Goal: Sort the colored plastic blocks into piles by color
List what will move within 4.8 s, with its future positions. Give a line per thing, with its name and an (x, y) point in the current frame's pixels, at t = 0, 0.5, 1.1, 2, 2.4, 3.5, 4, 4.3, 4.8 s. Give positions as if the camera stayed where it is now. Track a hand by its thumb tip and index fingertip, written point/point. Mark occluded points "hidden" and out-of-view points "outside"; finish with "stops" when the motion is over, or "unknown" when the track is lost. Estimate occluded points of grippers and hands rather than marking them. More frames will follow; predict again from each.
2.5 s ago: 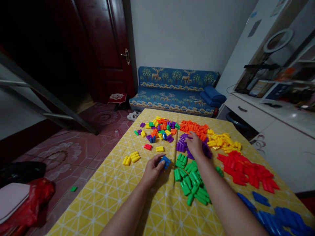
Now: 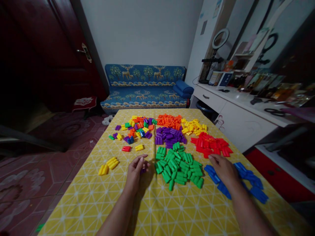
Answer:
purple plastic block: (143, 170) (145, 162) (158, 146) hidden hidden hidden hidden hidden hidden
yellow plastic block: (113, 163) (113, 163) (113, 163) (137, 158) (147, 167) (194, 126) hidden hidden hidden
yellow plastic block: (103, 170) (103, 170) (103, 170) hidden hidden (140, 163) (140, 166) (164, 139) hidden
left hand: (144, 158)/(146, 155) (127, 155)/(145, 149) (133, 157)/(147, 149) (138, 161)/(140, 154) (144, 160)/(147, 168) (139, 155)/(144, 153) (125, 154)/(142, 148) (132, 155)/(144, 149) (138, 157)/(140, 154)
right hand: (210, 157)/(208, 158) (160, 170)/(155, 159) (158, 153)/(154, 147) (144, 173)/(139, 163) (146, 170)/(145, 159) (189, 126)/(192, 120) (140, 171)/(133, 163) (166, 138)/(165, 137) (147, 160)/(146, 155)

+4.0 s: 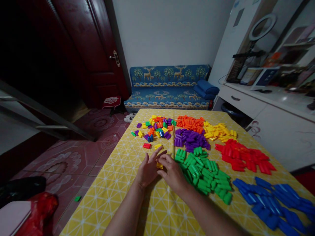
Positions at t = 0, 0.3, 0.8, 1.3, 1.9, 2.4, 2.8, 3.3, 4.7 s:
yellow plastic block: (160, 165) (186, 142) hidden hidden hidden hidden hidden hidden hidden
bunch of mixed-color plastic blocks: (156, 128) (156, 128) (156, 128) (156, 128) (155, 127) (153, 132) (154, 135) (151, 135) (152, 144)
left hand: (147, 151)/(162, 148) (153, 154)/(164, 149) (158, 156)/(160, 153) (159, 141)/(156, 132) (172, 131)/(172, 126) (167, 145)/(168, 139) (166, 144)/(167, 137) (175, 126)/(177, 121) (162, 129)/(163, 122)
right hand: (160, 170)/(154, 162) (188, 140)/(187, 140) (168, 160)/(166, 156) (160, 172)/(156, 169) (160, 172)/(155, 172) (160, 172)/(156, 172) (160, 172)/(156, 173) (162, 171)/(156, 175) unknown

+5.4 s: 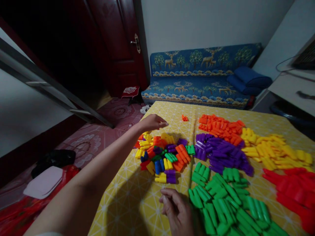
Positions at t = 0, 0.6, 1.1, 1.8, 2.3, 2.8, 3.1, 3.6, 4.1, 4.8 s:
bunch of mixed-color plastic blocks: (161, 153) (161, 154) (166, 157) (155, 152) (151, 155) (147, 161) stops
orange plastic block: hidden hidden hidden hidden (176, 170) (179, 182) (182, 187) (212, 156) hidden hidden
purple plastic block: (183, 142) (183, 142) (183, 142) (183, 142) (183, 142) (183, 142) (183, 142) (183, 142) (183, 142) (195, 137)
green plastic block: (190, 150) (190, 150) (190, 150) (189, 150) (174, 158) (178, 159) stops
right hand: (166, 197)/(161, 195) (165, 195)/(160, 194) (165, 196)/(159, 195) (165, 198)/(160, 195) (165, 198)/(161, 194) (183, 197)/(187, 178) (182, 196)/(181, 181) (211, 164)/(213, 156) (201, 136)/(200, 130) (190, 140)/(193, 136)

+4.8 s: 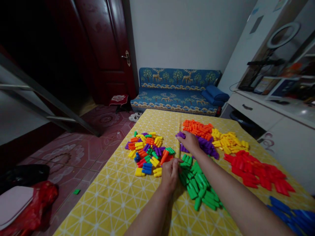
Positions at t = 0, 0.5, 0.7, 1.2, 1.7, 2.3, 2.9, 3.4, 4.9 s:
green plastic block: (170, 151) (170, 151) (169, 151) (191, 151) hidden hidden hidden hidden hidden
purple plastic block: hidden hidden hidden (162, 151) hidden hidden (165, 149) (170, 157) (193, 139)
purple plastic block: hidden hidden hidden hidden hidden hidden hidden (165, 167) (175, 166)
left hand: (177, 159)/(183, 163) (171, 158)/(178, 162) (169, 158)/(176, 162) (169, 158)/(175, 162) (166, 157)/(168, 152) (158, 156)/(169, 151) (164, 153)/(167, 149) (171, 154)/(169, 152) (178, 169)/(177, 156)
right hand: (178, 137)/(179, 135) (185, 145)/(180, 140) (173, 156)/(166, 148) (192, 149)/(190, 146) (177, 169)/(172, 163) (169, 173)/(165, 166) (169, 172)/(164, 167) (175, 170)/(178, 159) (194, 140)/(192, 134)

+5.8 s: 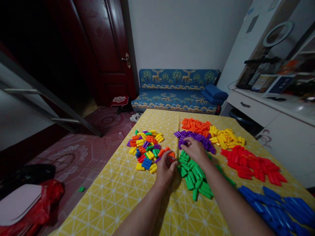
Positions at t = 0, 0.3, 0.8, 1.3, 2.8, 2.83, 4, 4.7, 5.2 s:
orange plastic block: hidden hidden (168, 155) (175, 160) (230, 154) (227, 150) (165, 114) stops
orange plastic block: hidden hidden hidden hidden (174, 157) (174, 157) (176, 156) (178, 121) (178, 121)
orange plastic block: hidden hidden hidden hidden hidden hidden (176, 163) (172, 155) (171, 157)
left hand: (177, 162)/(173, 153) (174, 161)/(176, 159) (163, 156)/(165, 148) (170, 159)/(173, 155) (172, 156)/(170, 151) (172, 156)/(170, 152) (173, 158)/(171, 151) (168, 158)/(171, 154) (170, 161)/(170, 156)
right hand: (182, 146)/(183, 142) (188, 140)/(189, 133) (175, 166)/(175, 156) (180, 163)/(179, 156) (234, 153)/(237, 154) (229, 150)/(232, 151) (175, 158)/(174, 158) (173, 154)/(172, 148) (176, 165)/(175, 159)

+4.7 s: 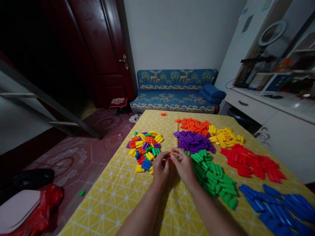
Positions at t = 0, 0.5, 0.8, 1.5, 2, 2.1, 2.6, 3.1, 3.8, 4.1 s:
orange plastic block: (172, 155) (171, 157) (171, 157) (176, 161) (191, 126) hidden hidden hidden hidden hidden
left hand: (168, 159)/(171, 154) (170, 162)/(170, 156) (174, 167)/(175, 155) (170, 160)/(170, 166) (167, 157)/(169, 164) (167, 156)/(169, 161) (162, 159)/(163, 157) (159, 155)/(158, 155) (158, 159)/(156, 152) (156, 177)/(156, 167)
right hand: (173, 155)/(172, 149) (176, 165)/(175, 159) (178, 165)/(178, 159) (175, 163)/(176, 156) (187, 128)/(195, 122) (183, 136)/(190, 129) (168, 166)/(170, 158) (169, 165)/(169, 158) stops

